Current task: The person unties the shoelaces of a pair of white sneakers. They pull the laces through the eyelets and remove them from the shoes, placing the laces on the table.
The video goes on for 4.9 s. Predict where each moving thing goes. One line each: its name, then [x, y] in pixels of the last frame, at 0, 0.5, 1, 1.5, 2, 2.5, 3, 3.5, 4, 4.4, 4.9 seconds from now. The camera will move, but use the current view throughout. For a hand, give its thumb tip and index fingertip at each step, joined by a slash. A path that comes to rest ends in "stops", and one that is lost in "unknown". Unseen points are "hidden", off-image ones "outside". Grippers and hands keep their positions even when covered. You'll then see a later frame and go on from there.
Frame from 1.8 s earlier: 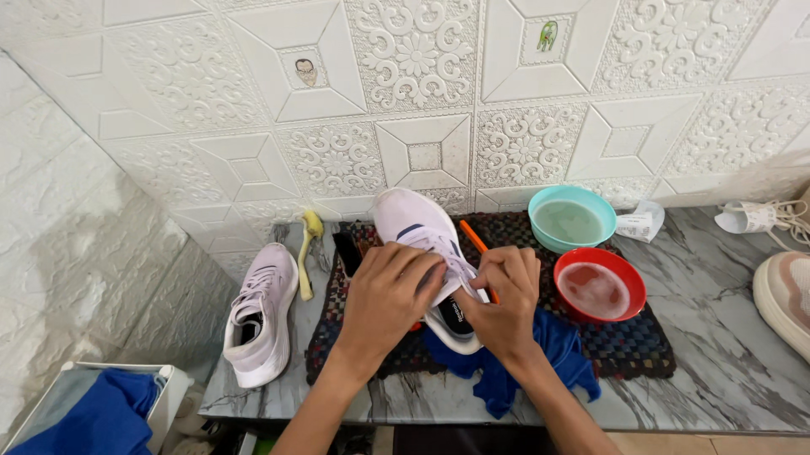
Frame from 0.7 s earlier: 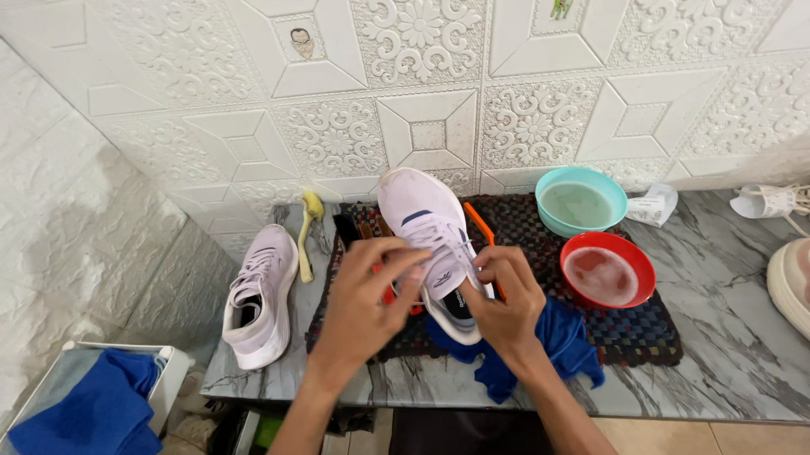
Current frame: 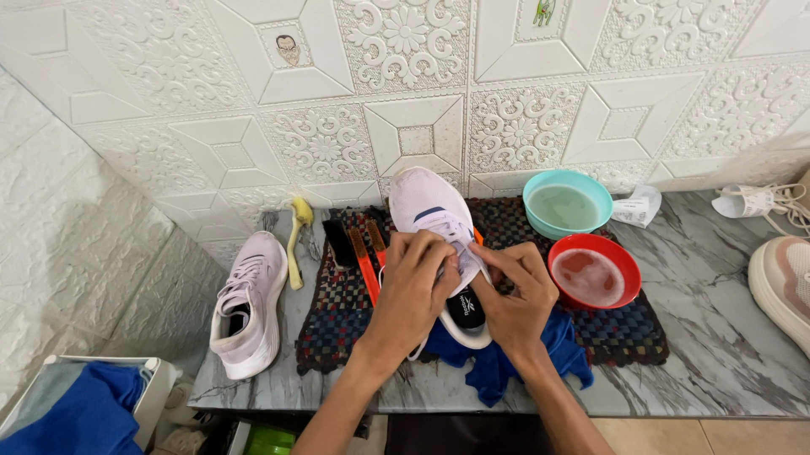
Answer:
pale lilac-white sneaker: [438, 243] [449, 242] [427, 232] [426, 252] [440, 243] [445, 241] [406, 241] [439, 235] [420, 246] [428, 236] [422, 245]
white shoelace: [448, 236] [434, 236] [425, 231] [417, 254] [429, 238] [436, 237] [416, 266] [426, 230] [420, 231] [427, 219] [433, 233]
left hand: [457, 254]/[456, 264] [425, 276]/[395, 235] [415, 275]/[398, 229] [382, 256]/[386, 239] [406, 248]/[412, 237] [415, 254]/[412, 236] [368, 235]/[368, 220] [403, 247]/[403, 232] [387, 248]/[385, 231] [397, 250]/[389, 233] [429, 246]/[421, 242]
right hand: [471, 258]/[479, 241] [484, 255]/[481, 236] [445, 273]/[426, 245] [419, 315]/[438, 299] [426, 275]/[429, 284] [429, 277]/[440, 248] [470, 375]/[472, 381] [417, 272]/[425, 243] [443, 282]/[426, 278] [433, 288]/[458, 263] [453, 274]/[456, 266]

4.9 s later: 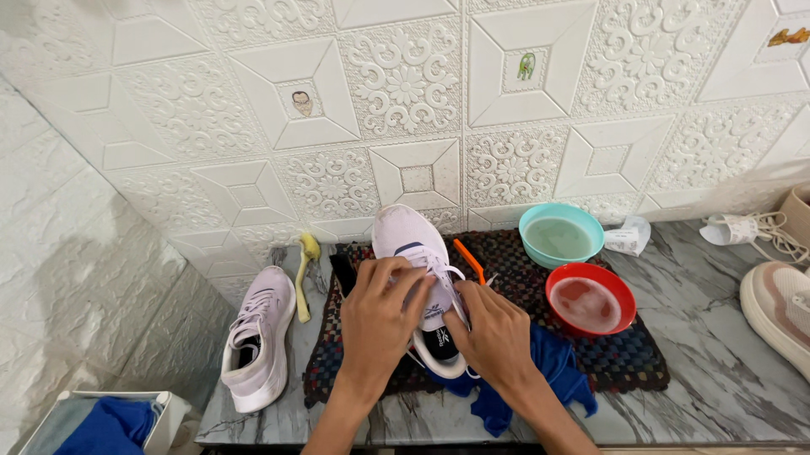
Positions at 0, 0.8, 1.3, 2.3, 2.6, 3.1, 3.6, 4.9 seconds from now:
pale lilac-white sneaker: [424, 276] [435, 294] [429, 292] [430, 289] [443, 287] [428, 285] stops
white shoelace: [434, 264] [434, 284] [431, 282] [434, 278] [402, 281] [434, 277] [435, 278] [401, 302]
left hand: [431, 276]/[423, 272] [422, 304]/[420, 313] [436, 292]/[419, 288] [439, 288]/[429, 299] [322, 291]/[319, 290] [436, 327]/[427, 284] [432, 303]/[425, 292] [401, 374]/[381, 285]
right hand: [454, 303]/[456, 295] [459, 287]/[463, 284] [450, 292]/[456, 296] [458, 295]/[453, 302] [473, 275]/[483, 282] [453, 287]/[453, 279] [453, 288]/[456, 263] [466, 278]/[442, 259]

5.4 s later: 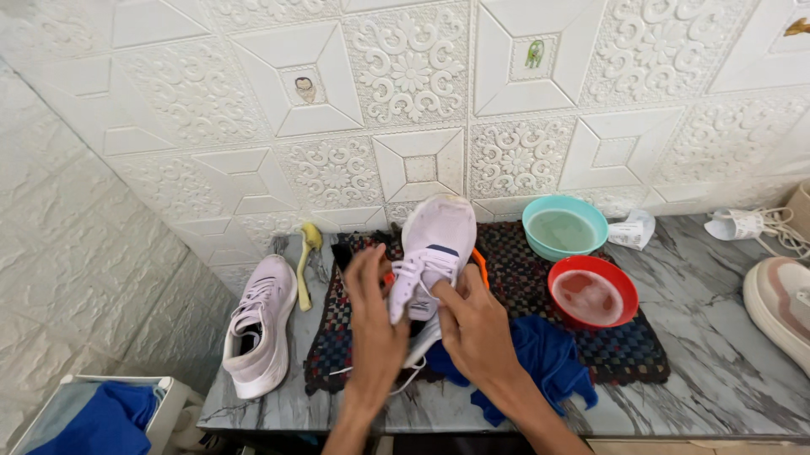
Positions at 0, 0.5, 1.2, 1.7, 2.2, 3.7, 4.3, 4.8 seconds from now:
pale lilac-white sneaker: [432, 268] [443, 279] [421, 283] [435, 281] [374, 264] [429, 274] [442, 276] [435, 291]
white shoelace: [421, 267] [426, 270] [410, 269] [419, 271] [407, 287] [417, 258] [435, 266] [441, 273]
left hand: [398, 306]/[381, 245] [418, 292]/[417, 281] [392, 277]/[393, 278] [417, 289]/[411, 285] [347, 254]/[340, 258] [420, 280]/[423, 249] [419, 293]/[427, 285] [434, 280]/[418, 288]
right hand: [443, 304]/[434, 294] [442, 290]/[436, 285] [439, 319]/[427, 323] [415, 285]/[432, 277] [499, 392]/[519, 408] [452, 296]/[450, 275] [472, 269]/[485, 264] [452, 287]/[462, 305]

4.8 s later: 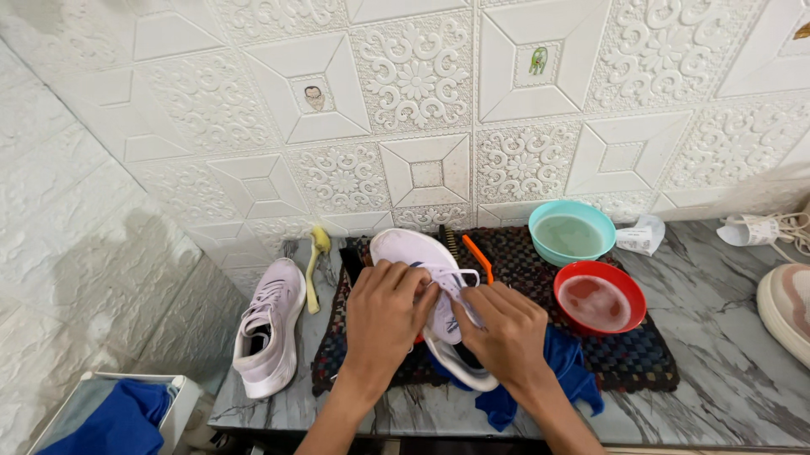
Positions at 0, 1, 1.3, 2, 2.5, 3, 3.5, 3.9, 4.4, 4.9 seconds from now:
pale lilac-white sneaker: [438, 293] [443, 293] [437, 291] [436, 291] [432, 286] [432, 283] [424, 282] [422, 277] [432, 278] [434, 300]
white shoelace: [444, 276] [452, 274] [423, 276] [443, 277] [393, 288] [440, 272] [425, 278] [414, 275] [414, 275] [423, 291]
left hand: [438, 283]/[422, 290] [443, 285]/[445, 269] [399, 286]/[407, 282] [434, 282]/[420, 293] [360, 315]/[353, 304] [440, 286]/[435, 281] [432, 333]/[443, 324] [461, 322]/[385, 257] [401, 283]/[378, 230] [416, 288]/[413, 282]
right hand: [455, 290]/[465, 307] [466, 287]/[473, 311] [459, 280]/[468, 301] [454, 287]/[461, 305] [458, 281]/[465, 286] [457, 284]/[455, 258] [455, 285]/[452, 269] [450, 297]/[449, 263] [418, 323]/[433, 312] [423, 337]/[427, 322]

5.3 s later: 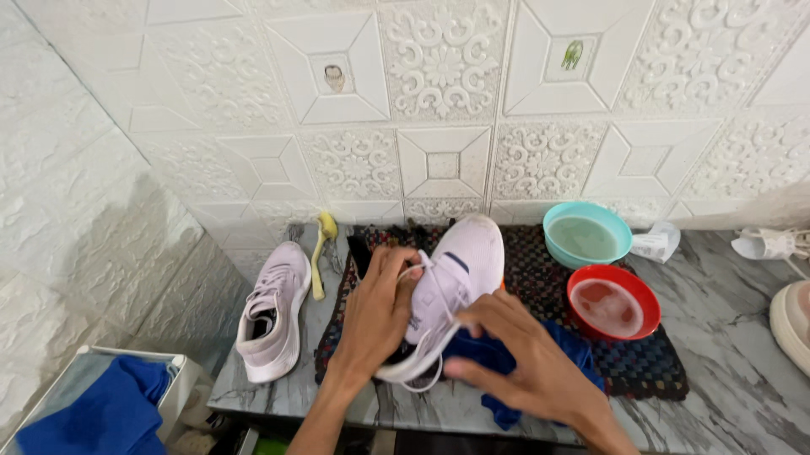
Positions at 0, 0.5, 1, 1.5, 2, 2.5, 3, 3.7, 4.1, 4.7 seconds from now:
pale lilac-white sneaker: [445, 291] [427, 279] [421, 255] [413, 255] [446, 263] [399, 262] [433, 264] [404, 259] [425, 270] [466, 310]
white shoelace: [439, 291] [428, 296] [432, 299] [433, 301] [437, 257] [407, 272] [434, 264] [422, 266] [413, 250] [375, 249]
left hand: [416, 269]/[420, 261] [395, 245]/[385, 237] [385, 233]/[382, 209] [377, 236]/[382, 216] [422, 256]/[420, 231] [363, 238]/[362, 220] [417, 261]/[421, 239] [378, 248]/[383, 234] [409, 251]/[391, 252] [291, 181]/[285, 192]
right hand: [451, 363]/[453, 323] [452, 442]/[450, 417] [480, 424]/[464, 413] [502, 419]/[508, 431] [433, 290]/[446, 270] [443, 320]/[459, 328] [422, 269]/[450, 255] [428, 318]/[463, 263] [455, 294]/[459, 269] [503, 343]/[513, 296]

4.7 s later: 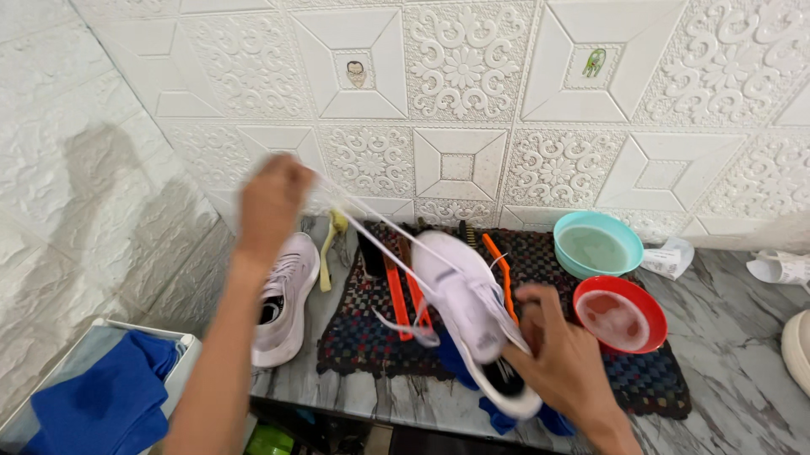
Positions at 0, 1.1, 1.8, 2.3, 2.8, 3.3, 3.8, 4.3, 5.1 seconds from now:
pale lilac-white sneaker: [471, 313] [481, 354] [463, 330] [468, 313] [475, 321] [470, 326] [463, 331] [483, 309] [491, 309]
white shoelace: [386, 246] [391, 283] [439, 316] [433, 300] [437, 324] [435, 325] [421, 346] [443, 301] [393, 260]
left hand: [309, 174]/[302, 184] [320, 201]/[337, 194] [447, 282]/[469, 286] [449, 248]/[443, 245] [443, 274]/[468, 278] [473, 277]/[469, 284] [458, 284]/[463, 288] [449, 266]/[450, 268] [297, 212]/[306, 215]
right hand: [506, 350]/[519, 304] [520, 378]/[510, 358] [498, 360]/[498, 324] [500, 330]/[491, 280] [507, 337]/[495, 295] [501, 341]/[488, 300] [492, 345]/[478, 303] [519, 332]/[509, 289] [532, 338]/[519, 291]

